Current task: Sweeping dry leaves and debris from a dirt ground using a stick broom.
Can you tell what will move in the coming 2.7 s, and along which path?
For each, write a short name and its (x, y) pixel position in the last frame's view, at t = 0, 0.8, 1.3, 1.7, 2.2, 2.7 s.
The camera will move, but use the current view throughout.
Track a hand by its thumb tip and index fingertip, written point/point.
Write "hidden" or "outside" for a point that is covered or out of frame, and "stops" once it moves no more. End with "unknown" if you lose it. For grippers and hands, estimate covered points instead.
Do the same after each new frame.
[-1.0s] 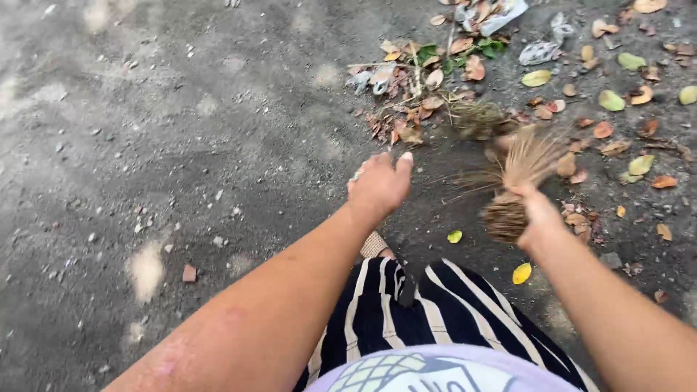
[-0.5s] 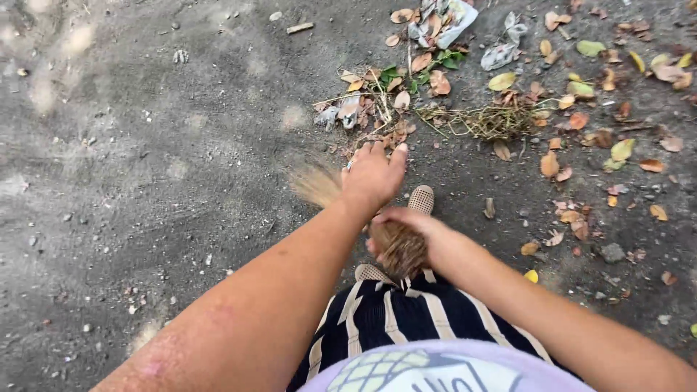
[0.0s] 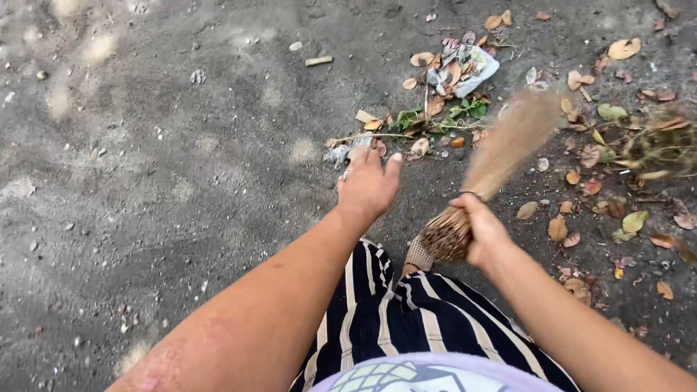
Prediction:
stick broom: (488, 177) (466, 81) (457, 40) outside outside outside
white plastic bag: (466, 70) (466, 70) (466, 70) (655, 6) outside outside
pile of leaves and twigs: (419, 122) (585, 20) (675, 119) stops
left hand: (395, 157)/(375, 149) (370, 34)/(358, 45) outside outside outside outside
right hand: (454, 201)/(450, 205) (419, 105)/(445, 106) (475, 36)/(462, 41) outside outside outside

